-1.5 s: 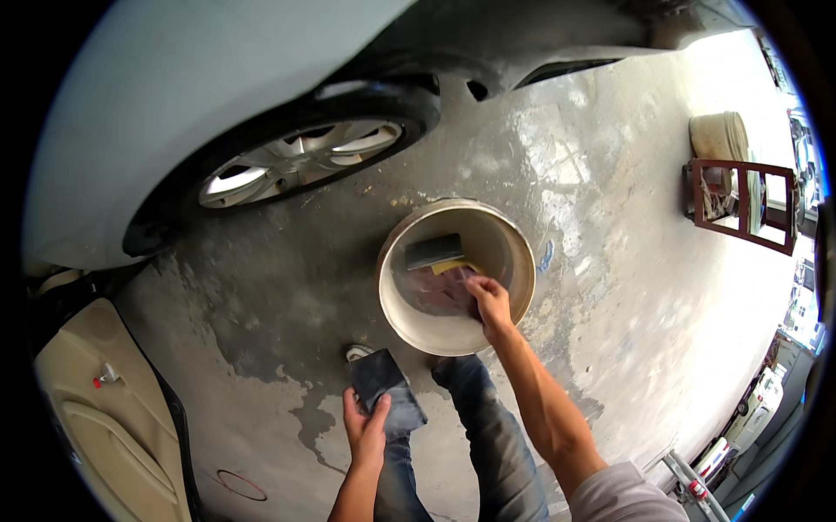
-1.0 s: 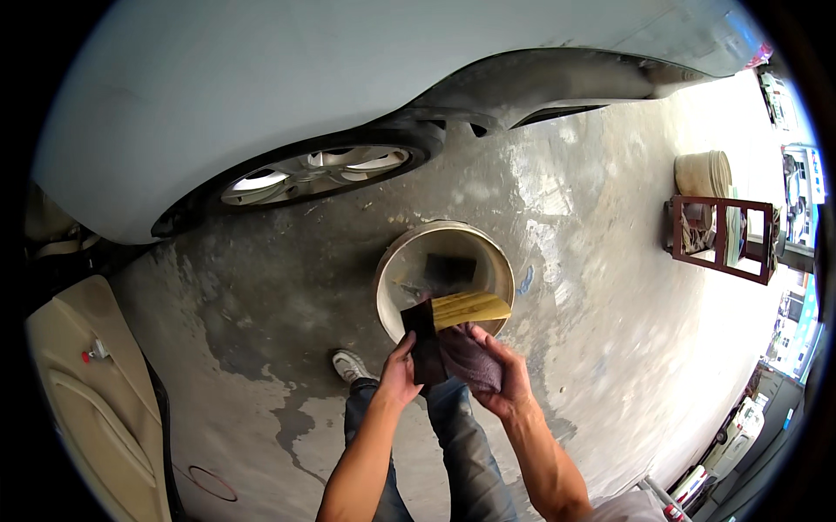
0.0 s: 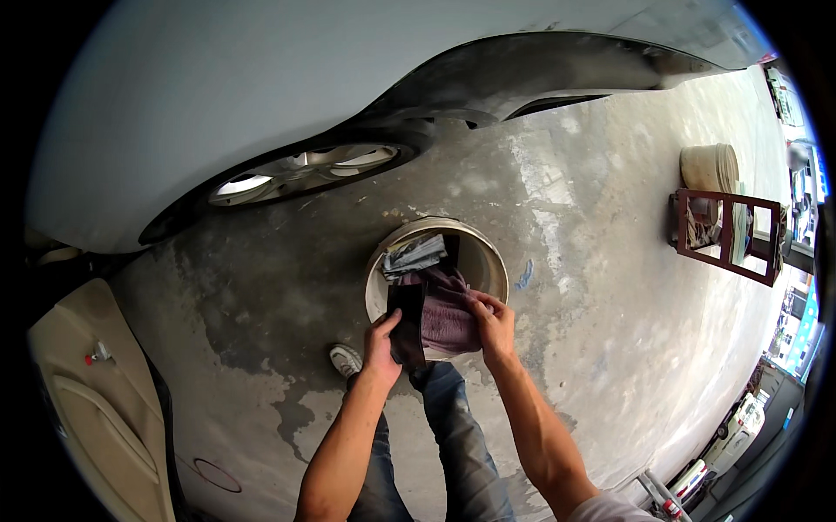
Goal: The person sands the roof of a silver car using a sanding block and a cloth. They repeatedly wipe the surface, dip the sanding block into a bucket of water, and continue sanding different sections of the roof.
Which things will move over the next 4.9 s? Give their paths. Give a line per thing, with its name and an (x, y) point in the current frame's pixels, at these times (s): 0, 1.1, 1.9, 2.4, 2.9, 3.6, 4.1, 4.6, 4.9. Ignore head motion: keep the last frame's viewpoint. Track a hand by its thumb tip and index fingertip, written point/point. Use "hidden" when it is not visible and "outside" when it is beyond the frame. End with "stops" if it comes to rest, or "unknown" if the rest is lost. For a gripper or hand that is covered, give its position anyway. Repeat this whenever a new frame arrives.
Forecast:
purple cloth: (447, 313) (395, 295) (395, 295) (395, 295) (395, 295) (417, 286) (420, 286) (422, 286) (439, 293)
black sandpaper sanding pad: (406, 322) (410, 354) (411, 339) (402, 324) (410, 334) (458, 328) (484, 351) (474, 350) (462, 338)
folded black and yellow sandpaper sheets: (413, 256) (420, 256) (464, 324) (436, 328) (461, 324) (489, 315) (510, 336) (499, 335) (489, 324)
left hand: (399, 308)/(406, 306) (398, 344)/(403, 341) (402, 327)/(403, 333) (415, 329)/(411, 323) (417, 332)/(404, 324) (423, 295)/(396, 269) (405, 287)/(399, 281) (422, 277)/(409, 267) (432, 280)/(415, 275)
right hand: (470, 300)/(466, 296) (412, 273)/(425, 265) (482, 322)/(461, 317) (442, 328)/(450, 317) (463, 324)/(460, 321) (478, 315)/(479, 313) (503, 335)/(502, 330) (495, 334)/(490, 331) (485, 322)/(481, 319)

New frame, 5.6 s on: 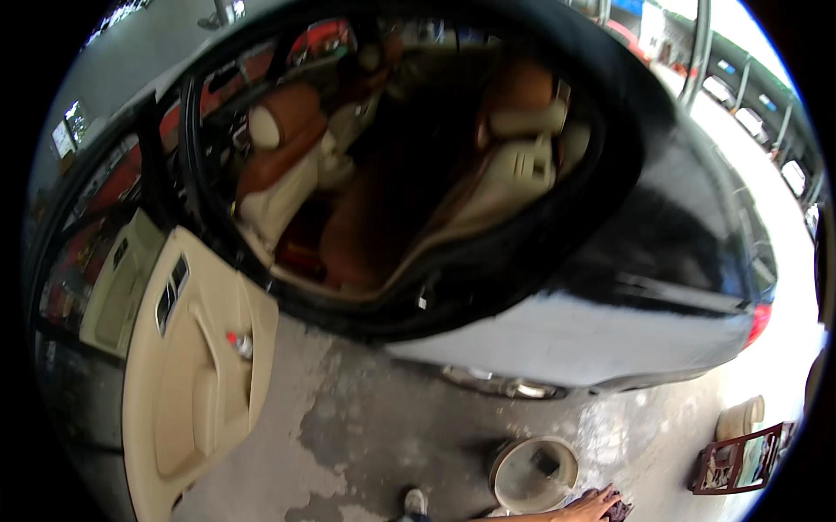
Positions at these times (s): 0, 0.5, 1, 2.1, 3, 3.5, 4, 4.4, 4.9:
purple cloth: (614, 509) (762, 355) outside outside stops
black sandpaper sanding pad: (663, 457) (787, 348) outside outside outside outside outside outside outside
left hand: (603, 516)/(614, 493) (444, 239)/(453, 230) outside (283, 7)/outside outside outside outside outside outside
right hand: (625, 509)/(619, 495) (790, 340)/(787, 315) outside outside outside outside outside outside outside

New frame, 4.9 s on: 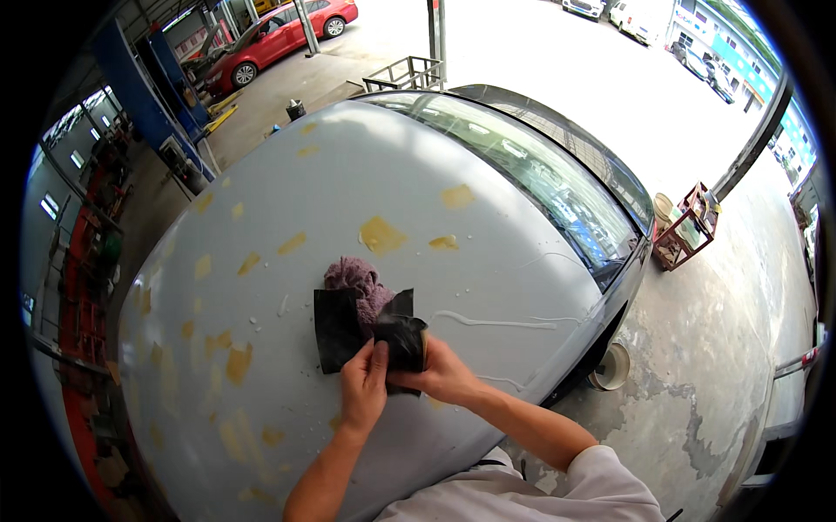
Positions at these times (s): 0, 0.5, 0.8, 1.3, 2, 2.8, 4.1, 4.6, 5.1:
purple cloth: (358, 286) (358, 286) (358, 286) (347, 274) (312, 282) (302, 280) (280, 261) (304, 280) (315, 277)
black sandpaper sanding pad: (400, 348) (387, 325) (442, 326) (486, 305) (460, 300) (476, 253) (434, 270) (482, 249) (516, 217)
folded black and yellow sandpaper sheets: (338, 329) (338, 329) (338, 329) (314, 294) (291, 284) (272, 275) hidden hidden (287, 266)
left hand: (384, 340)/(393, 350) (381, 332)/(376, 355) (440, 359)/(440, 326) (353, 308)/(362, 288) (301, 300)/(296, 273) (280, 294)/(259, 261) (264, 270)/(250, 242) (291, 306)/(266, 271) (304, 311)/(277, 273)
right hand: (391, 374)/(391, 349) (414, 343)/(424, 334) (465, 305)/(428, 314) (484, 333)/(486, 287) (405, 333)/(440, 294) (417, 290)/(447, 246) (372, 308)/(408, 262) (440, 296)/(457, 247) (475, 254)/(492, 215)

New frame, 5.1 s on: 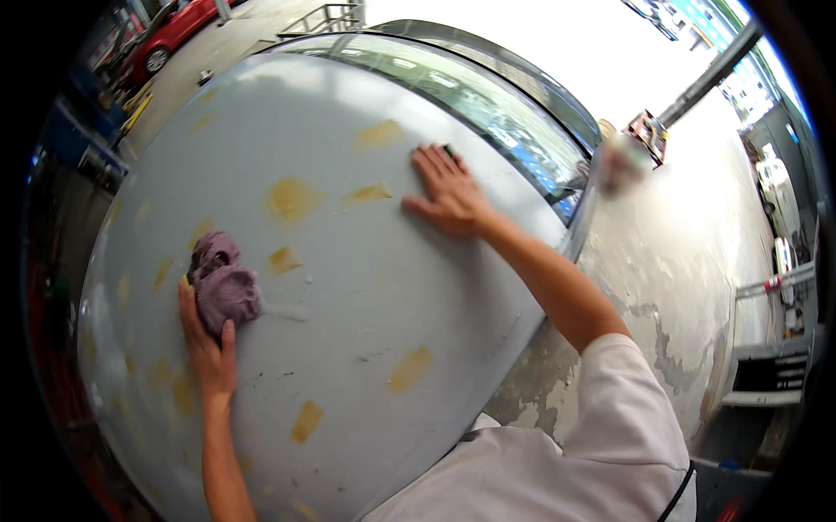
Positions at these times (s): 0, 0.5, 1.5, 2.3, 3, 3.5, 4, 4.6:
purple cloth: (223, 282) (223, 283) hidden (196, 291) (207, 285) (230, 278) (225, 285) (221, 289)
black sandpaper sanding pad: (445, 158) (371, 144) (348, 271) (310, 215) (359, 174) (386, 117) (360, 121) (359, 171)
right hand: (402, 209)/(416, 159) (344, 195)/(352, 146) (323, 342)/(318, 273) (266, 282)/(282, 221) (314, 237)/(330, 182) (342, 171)/(358, 125) (340, 172)/(353, 125) (362, 212)/(355, 157)

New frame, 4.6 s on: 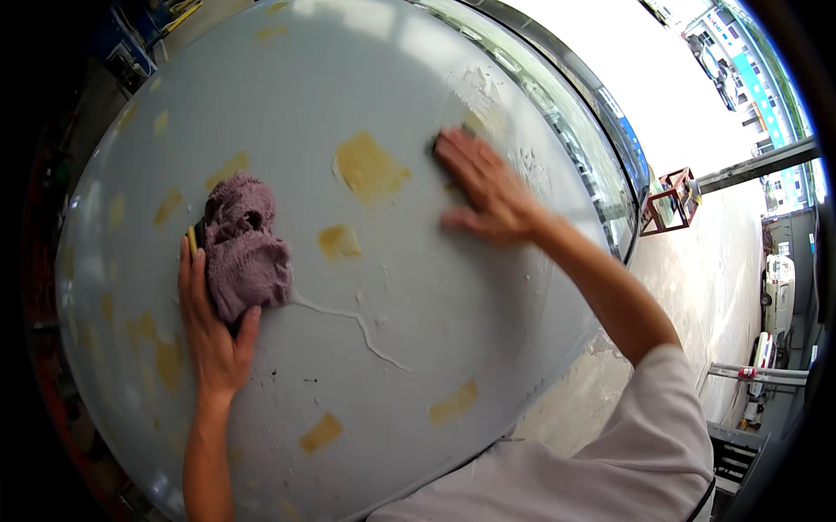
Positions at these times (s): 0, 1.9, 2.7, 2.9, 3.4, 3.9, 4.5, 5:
purple cloth: (244, 248) (249, 242) (249, 242) (253, 240) (247, 243) (243, 251) (257, 241) (257, 227)
black sandpaper sanding pad: (452, 150) (490, 261) (507, 226) (490, 227) (462, 227) (426, 237) (370, 119) (351, 121)
folded black and yellow sandpaper sheets: (196, 240) (202, 230) (202, 234) (205, 231) (200, 234) (195, 250) (205, 237) (213, 220)
left hand: (256, 304)/(201, 248) (247, 281)/(203, 232) (246, 286)/(202, 236) (247, 283)/(204, 232) (244, 291)/(198, 239) (255, 306)/(202, 253) (271, 298)/(214, 241) (287, 274)/(230, 221)
right hand: (442, 199)/(450, 130) (443, 319)/(481, 250) (471, 276)/(495, 214) (460, 269)/(494, 211) (445, 268)/(474, 202) (413, 292)/(421, 205) (359, 177)/(375, 107) (354, 152)/(351, 106)

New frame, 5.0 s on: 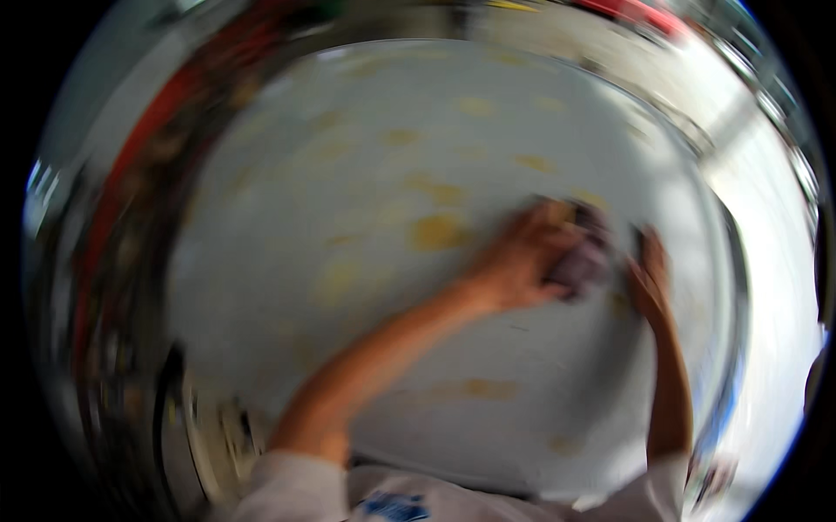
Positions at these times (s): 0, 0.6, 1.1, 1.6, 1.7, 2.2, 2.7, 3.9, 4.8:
black sandpaper sanding pad: (641, 245) (624, 307) (638, 264) (649, 248) (625, 289) (602, 322) (601, 299) (621, 339) (664, 354)
left hand: (560, 289)/(574, 230) (571, 285)/(578, 221) (552, 277)/(571, 216) (549, 275)/(570, 215) (542, 272)/(562, 214) (544, 271)/(565, 214) (549, 275)/(569, 216) (536, 270)/(559, 214) (537, 272)/(557, 215)
right hand: (629, 264)/(646, 237) (611, 327)/(629, 278) (611, 300)/(638, 254) (623, 274)/(653, 242) (608, 306)/(640, 265) (570, 357)/(609, 297) (563, 341)/(605, 286) (594, 363)/(632, 311) (635, 378)/(670, 342)

